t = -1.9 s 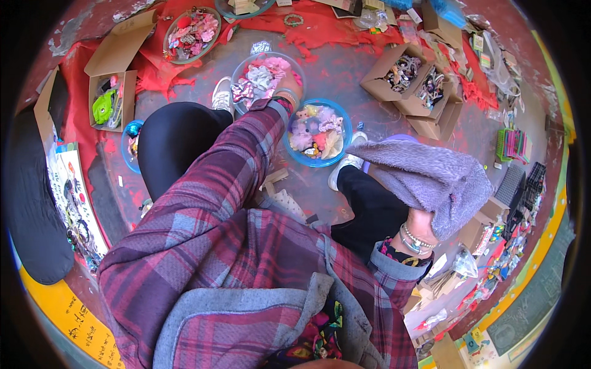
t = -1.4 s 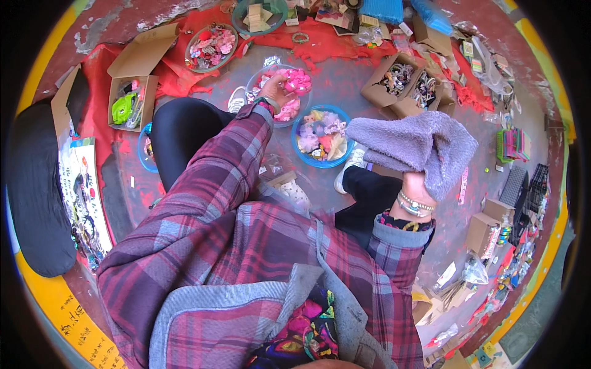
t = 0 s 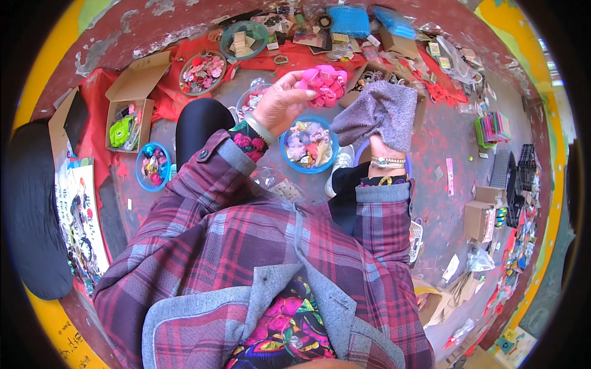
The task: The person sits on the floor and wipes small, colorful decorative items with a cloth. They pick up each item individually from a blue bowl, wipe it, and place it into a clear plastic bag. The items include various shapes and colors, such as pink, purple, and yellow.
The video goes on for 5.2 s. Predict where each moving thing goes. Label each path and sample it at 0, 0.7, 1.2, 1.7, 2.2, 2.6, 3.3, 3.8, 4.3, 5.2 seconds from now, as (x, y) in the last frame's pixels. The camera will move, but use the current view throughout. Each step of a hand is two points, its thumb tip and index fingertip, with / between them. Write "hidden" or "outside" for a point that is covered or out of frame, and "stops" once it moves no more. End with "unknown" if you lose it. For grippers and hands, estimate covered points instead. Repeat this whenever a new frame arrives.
purple cloth: (380, 113) (379, 112) (376, 112) (374, 111) (362, 116) (371, 116) (368, 117) (366, 116) (368, 116) (358, 113)
bright pink fabric flower: (322, 86) (333, 93) (328, 88) (326, 94) (333, 111) (337, 119) (336, 123) (328, 110) stops
left hand: (311, 90)/(316, 73) (307, 105)/(326, 103) (317, 100)/(315, 80) (312, 90)/(317, 80) (332, 124)/(333, 102) (330, 117)/(335, 105) (328, 126)/(340, 109) (326, 109)/(336, 97) (317, 97)/(333, 99) (317, 102)/(332, 102)
right hand: (407, 96)/(390, 85) (395, 90)/(378, 88) (396, 93)/(381, 86) (388, 96)/(379, 84) (345, 105)/(344, 89) (366, 95)/(358, 86) (358, 98)/(351, 92) (359, 103)/(351, 89) (364, 93)/(347, 87) (346, 104)/(342, 90)

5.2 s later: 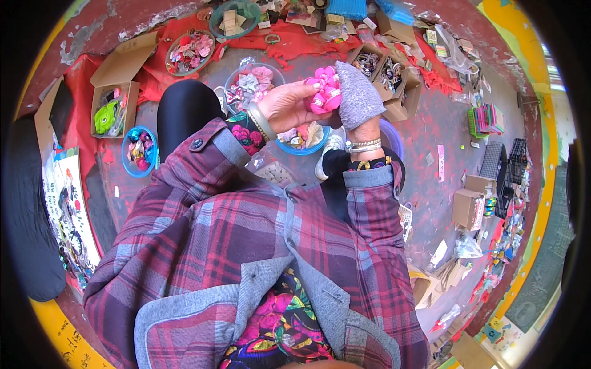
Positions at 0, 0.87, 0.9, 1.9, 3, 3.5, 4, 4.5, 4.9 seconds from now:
purple cloth: (357, 96) (350, 95) (353, 97) (396, 121) (384, 113) (381, 91) (390, 89) (374, 74) (376, 81)
bright pink fabric flower: (324, 90) (311, 73) (303, 72) (314, 122) (320, 126) stops
left hand: (315, 83)/(330, 84) (300, 72)/(311, 69) (298, 72)/(308, 68) (305, 126)/(305, 116) (313, 138)/(320, 133) (285, 118)/(289, 116) (254, 116)/(256, 114) (251, 92)/(249, 91) (252, 89)/(249, 86)
right hand: (345, 86)/(341, 72) (364, 79)/(356, 67) (373, 80)/(364, 68) (425, 114)/(416, 100) (420, 102)/(403, 84) (405, 91)/(400, 73) (414, 87)/(406, 71) (408, 74)/(397, 59) (396, 63)/(378, 50)

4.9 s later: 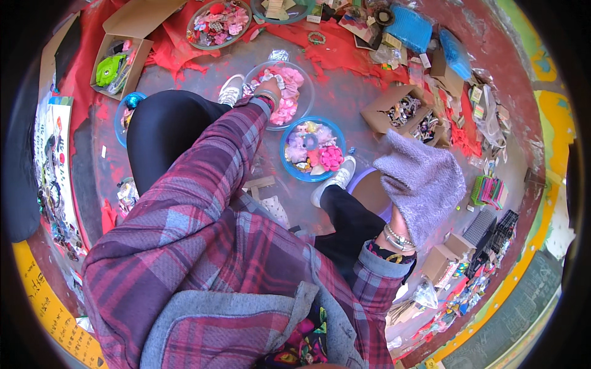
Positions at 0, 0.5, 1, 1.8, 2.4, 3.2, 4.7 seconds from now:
purple cloth: (422, 183) (424, 189) (427, 201) (422, 196) (393, 180) (392, 173) (398, 185)
white patterned scrunchie: (275, 80) (284, 79) (339, 121) (361, 139) (368, 166) hidden (383, 143)
left hand: (276, 89)/(274, 83) (273, 70)/(281, 68) (336, 98)/(358, 90) (361, 134)/(380, 124) (377, 167)/(393, 161) (387, 142)/(400, 164) (373, 136)/(380, 122)
right hand: (452, 175)/(443, 147) (450, 183)/(445, 163) (452, 190)/(436, 168) (440, 186)/(430, 172) (376, 151)/(381, 141) (387, 147)/(387, 132) (369, 153)/(383, 145)

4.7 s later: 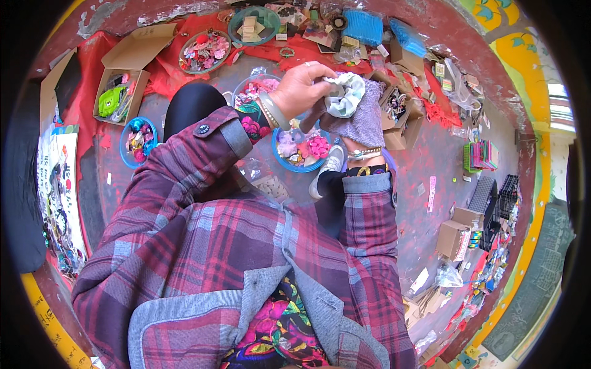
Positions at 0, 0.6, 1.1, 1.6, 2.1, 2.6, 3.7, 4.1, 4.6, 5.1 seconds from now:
purple cloth: (362, 115) (394, 127) (384, 121) (371, 125) (366, 124) (371, 120) (372, 113) (369, 115) (378, 116) (368, 115)
white patterned scrunchie: (344, 95) (310, 110) (310, 135) stops
red polka-dot and striped bow: hidden hidden (243, 103) (243, 103) (247, 103) (258, 81) (354, 98) (347, 113) (343, 79) (337, 99)
left hand: (333, 87)/(335, 78) (306, 103)/(304, 101) (279, 129)/(276, 129) (247, 111)/(240, 105) (245, 110)/(246, 97) (256, 83)/(260, 81) (337, 82)/(340, 79) (346, 95)/(343, 102) (331, 76)/(335, 77) (341, 98)/(342, 96)
right hand: (332, 97)/(340, 89) (381, 112)/(380, 107) (389, 106)/(386, 97) (390, 110)/(385, 100) (379, 108)/(376, 103) (384, 104)/(370, 95) (358, 100)/(357, 86) (351, 99)/(351, 90) (372, 96)/(373, 94) (345, 107)/(348, 88)

